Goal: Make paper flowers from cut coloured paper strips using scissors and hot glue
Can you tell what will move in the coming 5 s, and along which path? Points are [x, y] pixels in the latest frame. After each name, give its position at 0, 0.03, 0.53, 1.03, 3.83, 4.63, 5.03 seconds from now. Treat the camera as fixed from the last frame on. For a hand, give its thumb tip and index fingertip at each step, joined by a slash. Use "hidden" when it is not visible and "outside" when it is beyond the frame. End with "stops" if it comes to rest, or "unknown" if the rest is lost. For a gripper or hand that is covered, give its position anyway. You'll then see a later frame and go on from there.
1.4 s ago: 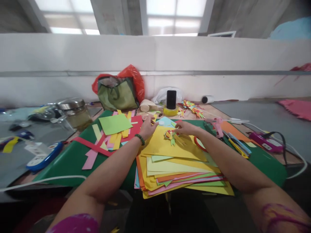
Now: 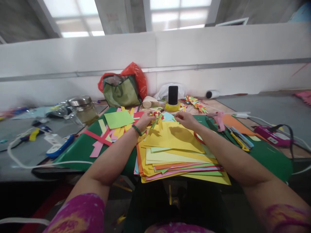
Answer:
multicoloured paper flower: [157, 117] [157, 117] [166, 120] [164, 121] [167, 128] [167, 131] [167, 131]
left hand: [156, 120]/[158, 113] [157, 120]/[158, 113] [166, 125]/[165, 115] [167, 126]/[165, 114] [167, 129]/[166, 116] [154, 111]/[152, 114] [151, 109]/[150, 113]
right hand: [174, 118]/[174, 119] [174, 118]/[174, 119] [167, 124]/[167, 115] [170, 120]/[170, 121] [170, 149]/[170, 152] [186, 165]/[185, 150] [187, 165]/[185, 154]

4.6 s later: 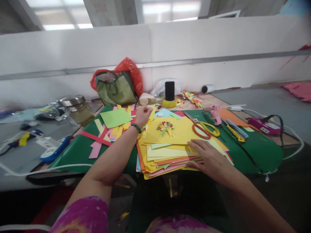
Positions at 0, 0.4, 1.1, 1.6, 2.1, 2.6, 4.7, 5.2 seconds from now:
orange paper sheet: [233, 118] [233, 118] [233, 118] [233, 118] [233, 118] [233, 118] outside [208, 163]
left hand: [152, 108]/[150, 112] [149, 106]/[148, 110] [149, 104]/[148, 108] [147, 136]/[145, 135] [142, 169]/[145, 166] [142, 170]/[144, 168] [181, 169]/[171, 138] [190, 157]/[180, 162]
right hand: [187, 159]/[185, 145] [187, 159]/[185, 148] [189, 158]/[188, 158] [189, 159]/[188, 157] [189, 157]/[189, 158] [189, 158]/[188, 157] outside [202, 132]/[193, 131]

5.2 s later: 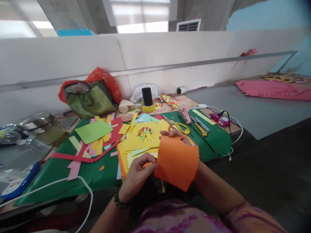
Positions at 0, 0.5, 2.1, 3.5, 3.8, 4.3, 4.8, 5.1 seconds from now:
multicoloured paper flower: [145, 132] [145, 132] hidden [131, 131] stops
orange paper sheet: [177, 162] [141, 147] [160, 129] [146, 139] [147, 140] [148, 137] [167, 118] [160, 132]
left hand: [160, 162]/[155, 166] [135, 149]/[136, 148] unknown
right hand: [168, 139]/[164, 137] [163, 141]/[159, 139] [167, 131]/[168, 127] [154, 127]/[153, 117] [160, 133]/[158, 131] [166, 137]/[165, 136] [161, 136]/[159, 138] [159, 145]/[157, 145]

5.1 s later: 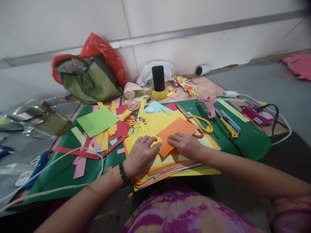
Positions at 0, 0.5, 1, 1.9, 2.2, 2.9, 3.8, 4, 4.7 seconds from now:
left hand: [156, 150]/[160, 145] [162, 153]/[161, 155] [160, 149]/[158, 156] [164, 147]/[159, 151] [155, 144]/[156, 145] [157, 155]/[160, 156] [158, 156]/[167, 150] [157, 156]/[167, 151] [155, 157]/[168, 151]
right hand: [172, 143]/[169, 143] [172, 149]/[171, 148] [174, 143]/[171, 147] [167, 147]/[172, 150] [169, 146]/[172, 149] [169, 147]/[171, 148] [182, 153]/[173, 155] [182, 153]/[174, 155] [187, 153]/[172, 151]

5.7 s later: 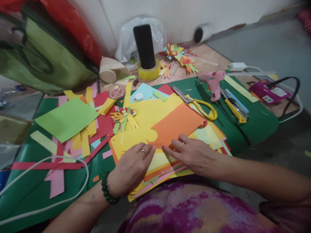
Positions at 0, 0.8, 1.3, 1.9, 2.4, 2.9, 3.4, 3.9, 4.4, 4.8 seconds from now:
orange paper sheet: [176, 125] [177, 127] [176, 126] [175, 126] [165, 114] [158, 116] [155, 118] [160, 115] [157, 118] [156, 118]
left hand: [147, 156]/[155, 150] [147, 157]/[155, 151] [161, 163]/[160, 164] [169, 145]/[165, 157] [163, 127]/[164, 128] [161, 128]/[151, 121] [158, 124]/[155, 128] [153, 123]/[153, 124] [158, 125]/[157, 133] [159, 125]/[157, 134]
right hand: [180, 153]/[165, 148] [183, 154]/[176, 153] unknown

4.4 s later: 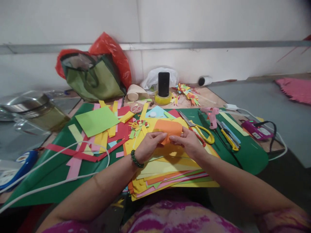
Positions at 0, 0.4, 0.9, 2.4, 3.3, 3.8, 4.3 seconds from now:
left hand: [170, 134]/[166, 141] [171, 134]/[166, 142] [170, 132]/[162, 143] [174, 137]/[160, 143] [172, 135]/[163, 143] [173, 134]/[162, 142] [174, 137]/[165, 143]

